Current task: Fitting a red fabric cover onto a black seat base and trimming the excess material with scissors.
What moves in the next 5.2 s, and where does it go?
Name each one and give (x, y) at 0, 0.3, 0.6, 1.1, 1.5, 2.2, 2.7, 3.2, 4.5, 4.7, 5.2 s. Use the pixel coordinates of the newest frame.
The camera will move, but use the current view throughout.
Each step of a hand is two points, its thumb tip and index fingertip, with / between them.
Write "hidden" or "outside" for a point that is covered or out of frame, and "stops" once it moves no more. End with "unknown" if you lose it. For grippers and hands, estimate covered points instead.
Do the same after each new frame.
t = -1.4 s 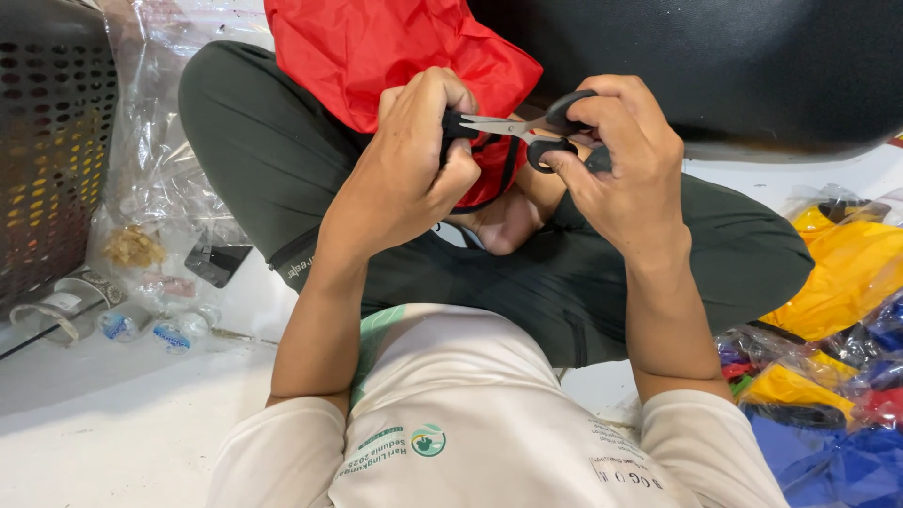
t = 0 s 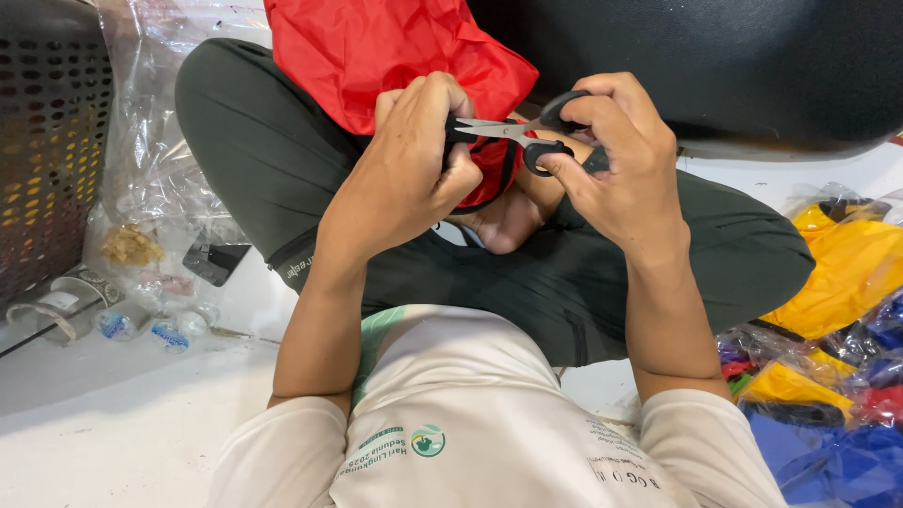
red fabric cover with black trim: (398, 56) (399, 58) (400, 56) (413, 56) (413, 57) (413, 57) (414, 60) (411, 61) (415, 61) (418, 58) (438, 55)
black-handled scissors: (525, 133) (528, 133) (545, 118) (526, 134) (525, 135) (537, 135) (529, 136) (544, 132) (570, 120) (696, 45) (758, 33)
left hand: (456, 158)/(468, 121) (459, 158)/(468, 121) (463, 152)/(469, 113) (465, 154)/(473, 120) (466, 159)/(476, 121) (463, 159)/(476, 124) (469, 159)/(479, 124) (464, 156)/(480, 118) (478, 158)/(487, 128) (487, 150)/(484, 121) (506, 149)/(491, 132)
right hand: (543, 155)/(563, 120) (550, 154)/(566, 123) (561, 148)/(582, 111) (543, 173)/(562, 131) (542, 168)/(567, 128) (552, 156)/(572, 132) (547, 171)/(569, 133) (556, 153)/(577, 129) (578, 138)/(595, 115) (660, 68)/(710, 54) (761, 21)/(780, 42)

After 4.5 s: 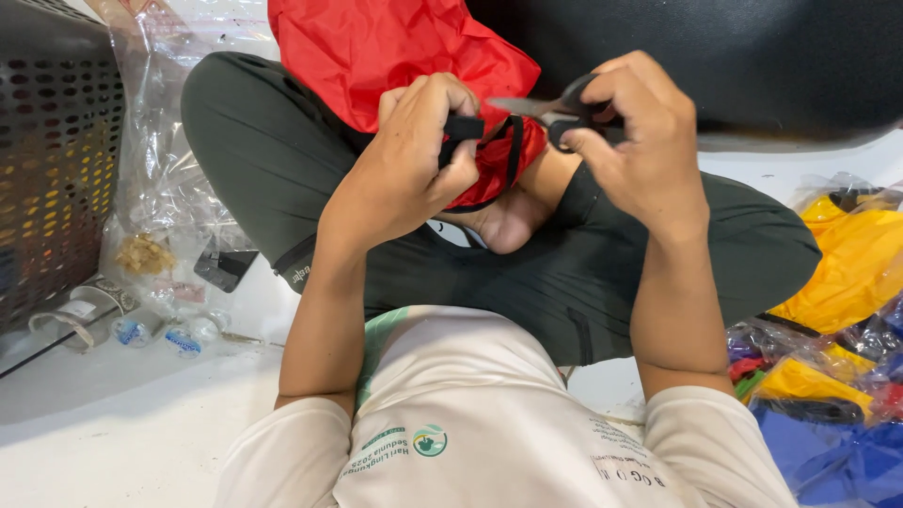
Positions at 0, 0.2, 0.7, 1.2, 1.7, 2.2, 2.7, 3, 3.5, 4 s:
red fabric cover with black trim: (399, 59) (401, 55) (421, 52) (422, 55) (418, 53) (415, 53) (431, 47) (431, 56) (448, 59) (451, 55)
black-handled scissors: (556, 113) (683, 32) (752, 19) (756, 10) outside stops
left hand: (467, 154)/(473, 123) (475, 146)/(469, 116) (495, 144)/(476, 127) (499, 142)/(480, 115) (482, 152)/(489, 107) (501, 155)/(499, 96) (493, 121)/(487, 116) (500, 128)/(488, 117) (445, 91)/(446, 114) (403, 74)/(411, 98)
right hand: (569, 131)/(585, 107) (651, 58)/(701, 41) (757, 7)/(776, 27) outside (507, 143)/(513, 132) (513, 155)/(517, 115) (550, 130)/(550, 112) (540, 117)/(555, 100) (557, 104)/(574, 129) (579, 94)/(583, 130)

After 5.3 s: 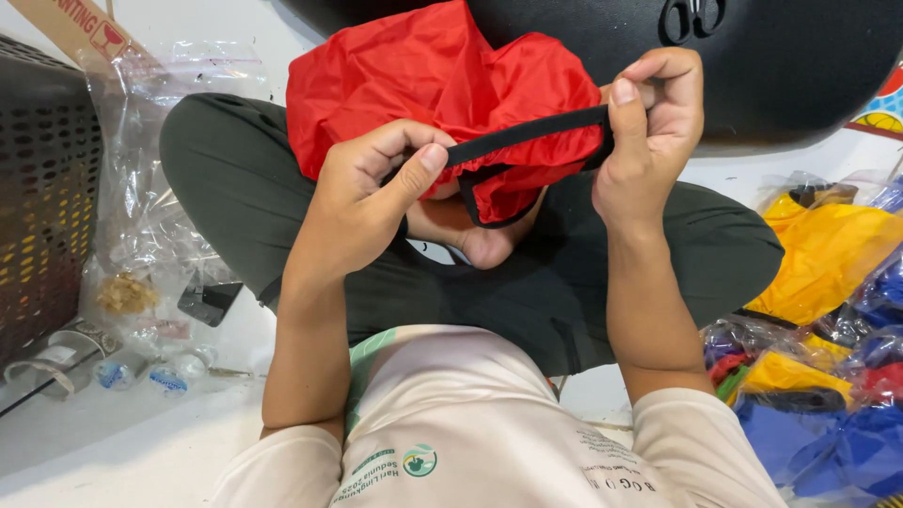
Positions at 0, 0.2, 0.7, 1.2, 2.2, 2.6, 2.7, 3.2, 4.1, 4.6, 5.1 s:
red fabric cover with black trim: (444, 99) (451, 99) (448, 93) (451, 79) (465, 59) (463, 63) (463, 66) (463, 67) (480, 41) (499, 49) (573, 139)
left hand: (439, 160)/(452, 162) (463, 178)/(475, 163) (464, 159)/(458, 90) (414, 123)/(385, 71) (310, 112)/(319, 87) (303, 127)/(326, 122) (335, 118)/(358, 146) (358, 144)/(372, 172) (370, 120)/(373, 97) (371, 102)/(356, 57) (357, 116)/(366, 91)
right hand: (617, 85)/(636, 75) (618, 83)/(637, 73) (598, 94)/(621, 71) (569, 122)/(607, 102) (705, 52)/(757, 55) (706, 54)/(763, 59) (710, 50)/(764, 56) (712, 49)/(771, 54) (683, 59)/(736, 42) (649, 63)/(695, 30) (816, 160)/(801, 141)

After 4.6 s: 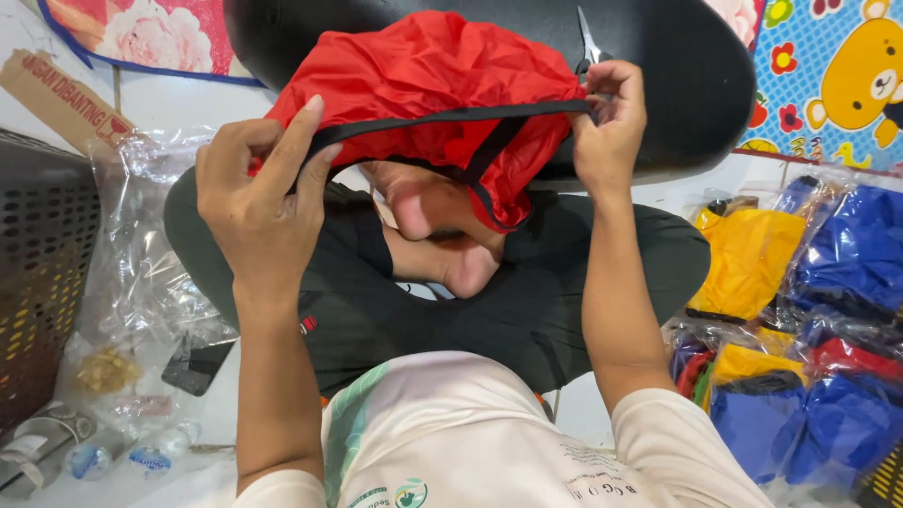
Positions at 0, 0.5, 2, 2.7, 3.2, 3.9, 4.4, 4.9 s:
red fabric cover with black trim: (437, 96) (502, 156) (541, 40) (539, 22) (542, 18) (539, 18) (543, 19) (537, 6)
left hand: (335, 143)/(319, 106) (324, 145)/(330, 125) outside outside outside outside outside outside
right hand: (563, 100)/(591, 72) (697, 159)/(685, 147) outside (579, 18)/outside outside/(609, 3) (693, 24)/(668, 85) (686, 46)/(662, 95) (721, 36)/(702, 83)

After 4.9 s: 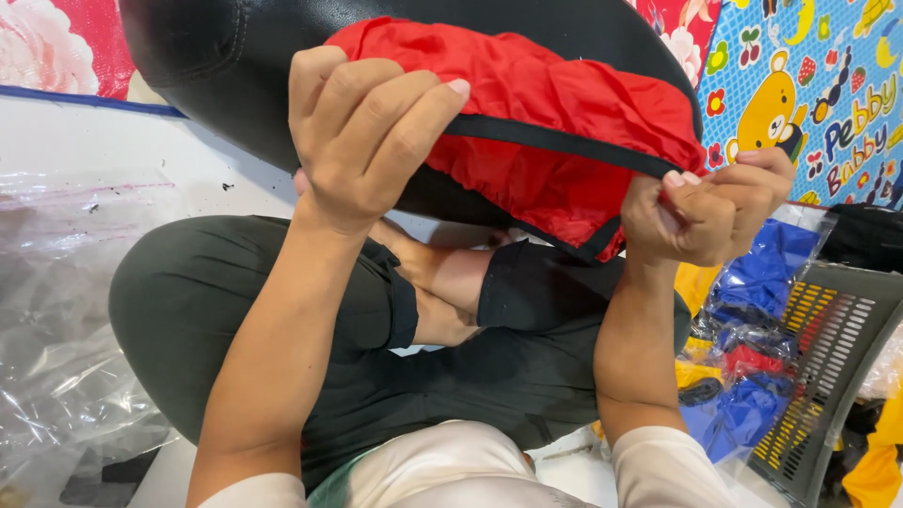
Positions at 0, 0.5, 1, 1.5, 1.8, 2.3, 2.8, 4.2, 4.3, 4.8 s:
red fabric cover with black trim: (536, 127) (540, 120) (556, 113) (572, 111) (559, 115) (557, 117) (559, 142) (573, 124) (580, 125) (606, 120)
left hand: (454, 79)/(466, 84) (444, 76)/(452, 79) (434, 60)/(447, 69) (427, 52)/(422, 60) (420, 47)/(412, 49) (464, 92)/(478, 80) (512, 145)/(525, 159) (441, 56)/(408, 61) (441, 57)/(404, 63) (432, 56)/(407, 57)
right hand: (681, 158)/(675, 204) (685, 162)/(677, 200) (715, 130)/(708, 173) (739, 103)/(740, 151) (717, 103)/(711, 122) (576, 160)/(573, 157) (565, 195)/(560, 233) (741, 218)/(772, 236) (751, 204)/(785, 234) (841, 201)/(858, 219)

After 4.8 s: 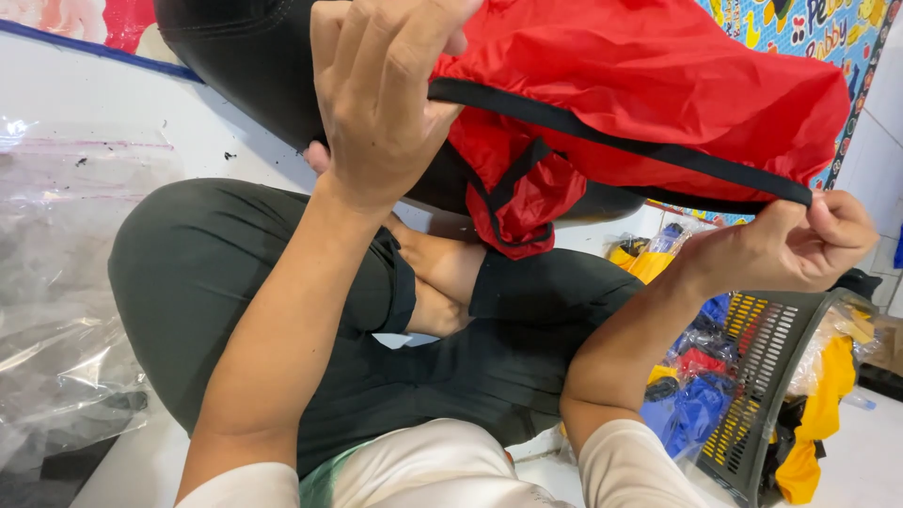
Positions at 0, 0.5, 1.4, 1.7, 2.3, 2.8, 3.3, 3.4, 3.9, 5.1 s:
red fabric cover with black trim: (621, 106) (616, 94) (569, 95) (522, 88) (579, 119) (582, 121) (572, 113) (570, 105) (553, 91) (474, 101)
left hand: (475, 21)/(478, 6) (503, 62)/(491, 22) (534, 104)/(552, 94) (541, 121)/(576, 109) (525, 83)/(544, 62) (516, 66)/(530, 60) (494, 54)/(511, 45) (487, 55)/(499, 40) unknown
right hand: (795, 204)/(810, 218) (799, 180)/(817, 191) (580, 155)/(631, 147) (554, 159)/(547, 162) (703, 188)/(694, 200) (707, 186)/(697, 202) (756, 162)/(760, 175) (765, 165)/(769, 177) (678, 137)/(688, 146) (583, 181)/(592, 199)

